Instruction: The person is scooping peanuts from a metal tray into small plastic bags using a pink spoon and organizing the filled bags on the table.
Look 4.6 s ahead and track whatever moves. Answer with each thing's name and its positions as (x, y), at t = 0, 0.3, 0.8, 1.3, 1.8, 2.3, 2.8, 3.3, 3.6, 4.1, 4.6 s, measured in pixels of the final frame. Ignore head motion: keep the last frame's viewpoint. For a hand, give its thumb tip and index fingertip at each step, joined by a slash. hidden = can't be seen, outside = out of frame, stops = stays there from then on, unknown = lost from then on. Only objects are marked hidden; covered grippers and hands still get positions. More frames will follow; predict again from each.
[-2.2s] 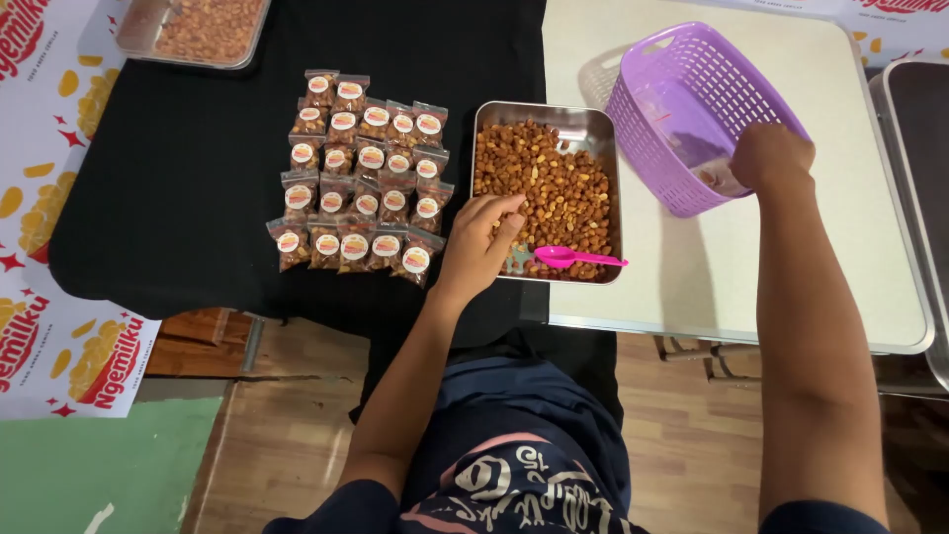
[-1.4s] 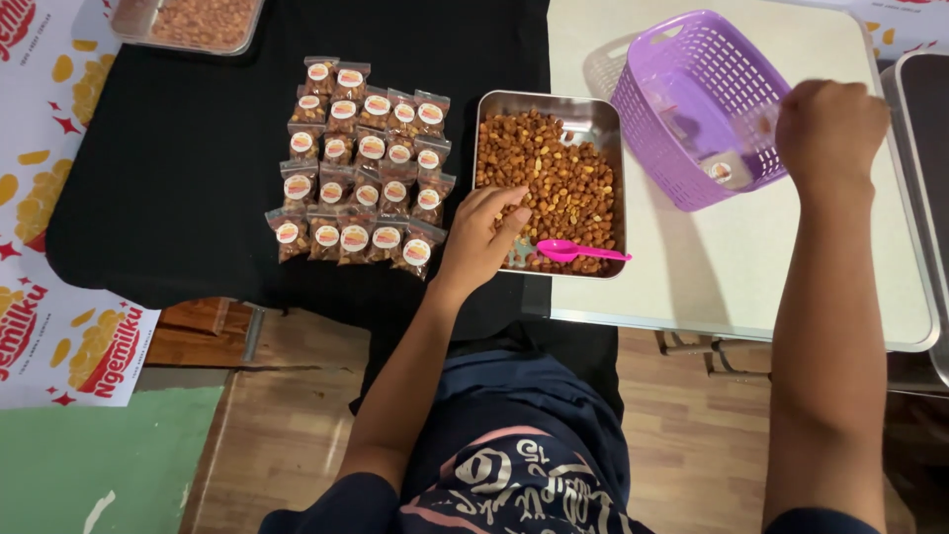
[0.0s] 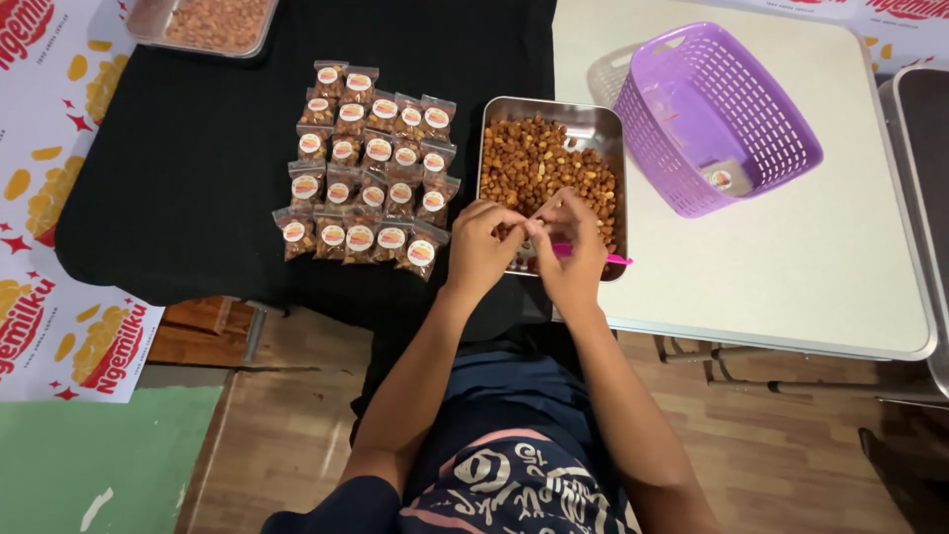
small clear plastic bag with round label: (549, 214) (541, 212) (528, 204) (522, 206) (535, 214) (510, 207) (530, 210) (519, 230) (518, 232) (515, 233) (512, 239)
left hand: (523, 221)/(526, 222) (528, 232)/(521, 233) (537, 240)/(526, 237) (534, 240)/(524, 237) (535, 238)/(531, 216) (516, 221)/(517, 224) (537, 252)/(536, 182) (537, 254)/(544, 207) (537, 256)/(542, 211) (543, 264)/(547, 208) (543, 260)/(543, 221)
right hand: (529, 222)/(564, 190) (528, 228)/(543, 199) (543, 227)/(549, 195) (535, 232)/(533, 225) (540, 237)/(534, 235) (544, 236)/(539, 234) (553, 235)/(545, 237) (550, 234)/(551, 236) (518, 247)/(538, 238) (539, 236)/(542, 244) (524, 245)/(517, 241)

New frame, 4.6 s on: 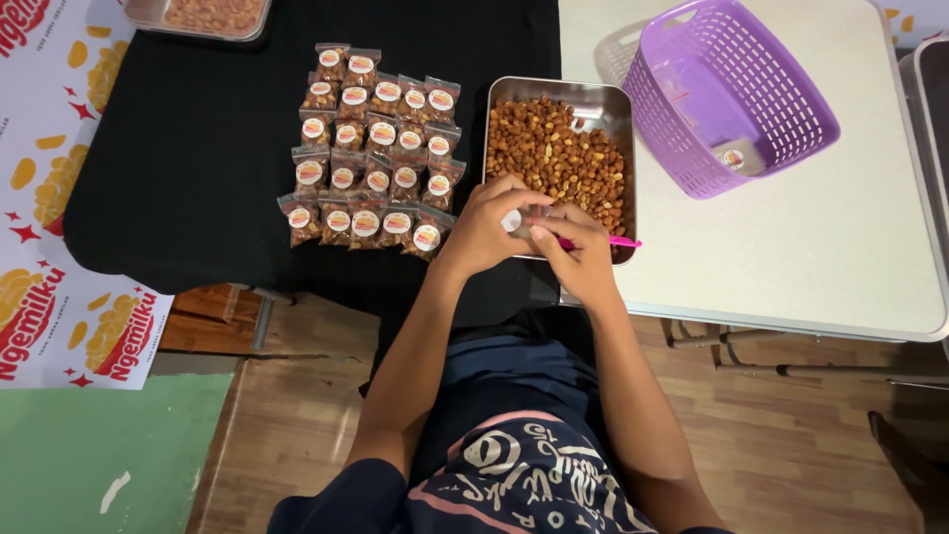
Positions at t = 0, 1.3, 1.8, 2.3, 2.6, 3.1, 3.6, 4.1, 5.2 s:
pink plastic spoon: (581, 242) (581, 242) (584, 237) (592, 226) (593, 205) (587, 229) (562, 235) (559, 230) (571, 222)
small clear plastic bag with round label: (519, 221) (526, 219) (492, 202) (494, 201) (496, 200) (473, 202) (469, 199) (477, 203) (492, 206)
left hand: (550, 242)/(551, 202) (547, 233)/(545, 193) (512, 204)/(499, 170) (525, 209)/(502, 171) (529, 214)/(501, 169) (501, 211)/(472, 168) (489, 205)/(465, 162) (506, 206)/(484, 167) (524, 213)/(503, 173)
right hand: (532, 227)/(525, 223) (541, 227)/(544, 211) (597, 240)/(622, 229) (615, 238)/(628, 235) (611, 224)/(616, 215) (590, 240)/(608, 218) (562, 249)/(576, 239) (559, 243)/(575, 222) (584, 232)/(599, 209)

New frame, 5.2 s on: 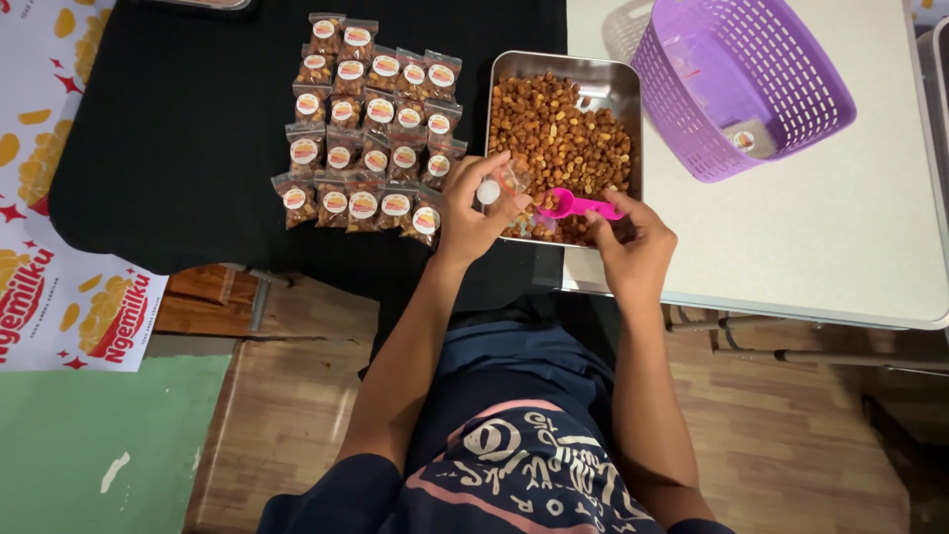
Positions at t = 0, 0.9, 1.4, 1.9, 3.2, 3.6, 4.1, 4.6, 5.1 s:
pink plastic spoon: (578, 206) (556, 183) (546, 181) (576, 187) (576, 208) (552, 209) (567, 199) (576, 171) (561, 170)
small clear plastic bag with round label: (495, 188) (497, 190) (490, 187) (464, 181) (475, 172) (469, 176) (488, 180) stops
left hand: (529, 196)/(508, 154) (532, 200)/(510, 154) (519, 193)/(503, 152) (422, 182)/(462, 135) (482, 185)/(473, 140) (498, 192)/(469, 144) (514, 193)/(492, 154) (523, 192)/(497, 149) (525, 194)/(501, 150)
right hand: (590, 216)/(606, 192) (569, 191)/(581, 165) (569, 192)/(570, 181) (599, 192)/(612, 178) (581, 211)/(595, 192) (563, 217)/(574, 197) (589, 204)/(605, 186) (600, 184)/(623, 163) (576, 179)/(596, 159)

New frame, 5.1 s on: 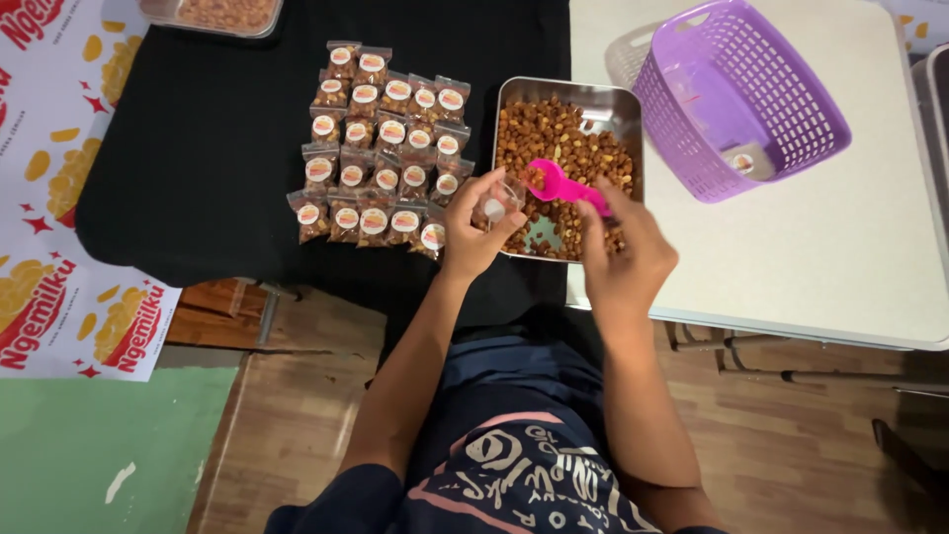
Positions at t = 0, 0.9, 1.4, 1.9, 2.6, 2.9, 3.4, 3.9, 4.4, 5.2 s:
pink plastic spoon: (565, 188) (529, 196) (584, 213) (582, 228) (565, 222) (563, 217) (569, 214) (562, 213) (570, 208) (580, 204)
small clear plastic bag with round label: (498, 203) (495, 206) (477, 197) (481, 197) (480, 194) (481, 194) (482, 192) (486, 192) (488, 194) (490, 198)
left hand: (530, 212)/(507, 169) (531, 214)/(505, 170) (499, 203)/(477, 165) (500, 201)/(481, 161) (499, 220)/(478, 168) (490, 220)/(481, 156) (493, 205)/(479, 158) (501, 196)/(487, 159) (503, 199)/(489, 164) (509, 202)/(492, 168)
right hand: (579, 198)/(598, 178) (557, 215)/(541, 212) (599, 222)/(616, 208) (589, 232)/(606, 216) (574, 228)/(588, 227) (572, 227)/(584, 225) (578, 224)/(586, 225) (568, 222)/(578, 225) (575, 221)/(584, 224) (598, 221)/(608, 217)

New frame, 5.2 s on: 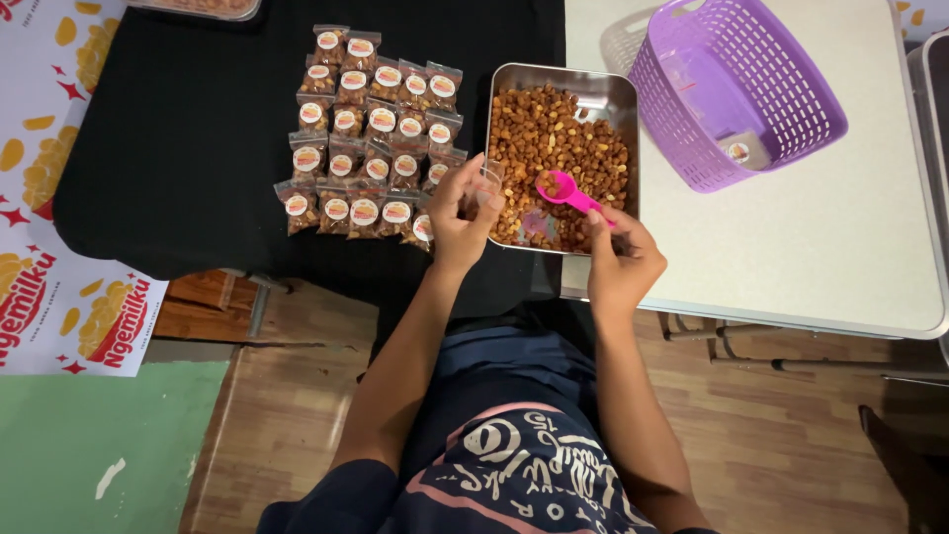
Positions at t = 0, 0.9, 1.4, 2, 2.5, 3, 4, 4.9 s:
pink plastic spoon: (572, 196) (557, 192) (547, 191) (534, 195) (545, 193) (562, 205) (547, 226) (542, 220)
left hand: (500, 194)/(482, 158) (518, 206)/(496, 164) (522, 207)/(500, 163) (524, 207)/(497, 165) (520, 203)/(496, 164) (478, 199)/(482, 160) (482, 194)/(482, 162) (497, 195)/(470, 154)
right hand: (591, 212)/(600, 208) (575, 210)/(587, 204) (569, 211)/(573, 210) (565, 221)/(552, 223) (579, 227)/(562, 227) (581, 221)/(586, 218) (562, 235)/(563, 231) (565, 229)/(566, 221)

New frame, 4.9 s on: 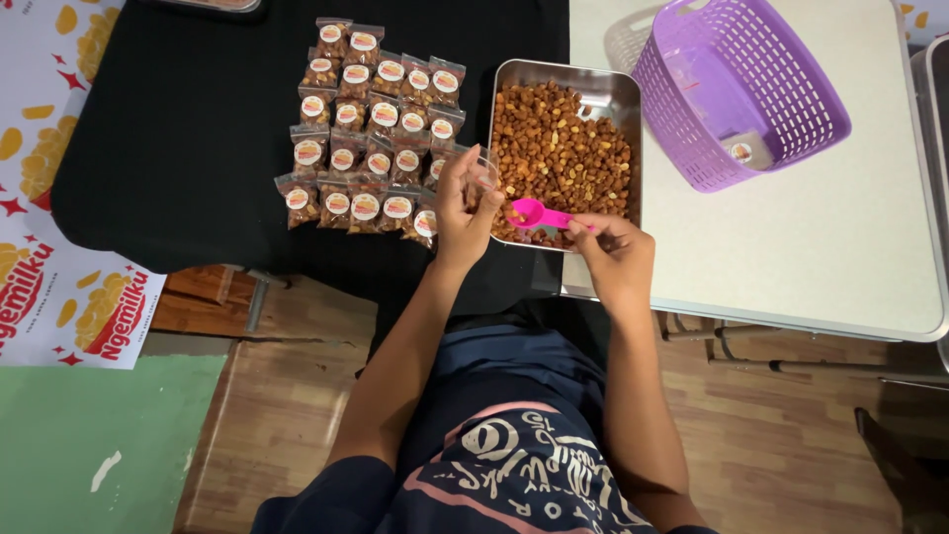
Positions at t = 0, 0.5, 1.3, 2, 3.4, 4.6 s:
pink plastic spoon: (546, 217) (575, 182) (537, 185) (580, 193) (598, 192) (584, 194)
left hand: (502, 191)/(475, 149) (512, 194)/(489, 154) (522, 197)/(495, 156) (470, 186)/(489, 157) (496, 190)/(481, 157) (502, 189)/(482, 151)
right hand: (569, 226)/(571, 218) (603, 199)/(613, 189) (562, 210)/(565, 194) (599, 213)/(617, 202) (617, 198)/(623, 194) (610, 204)/(619, 197)

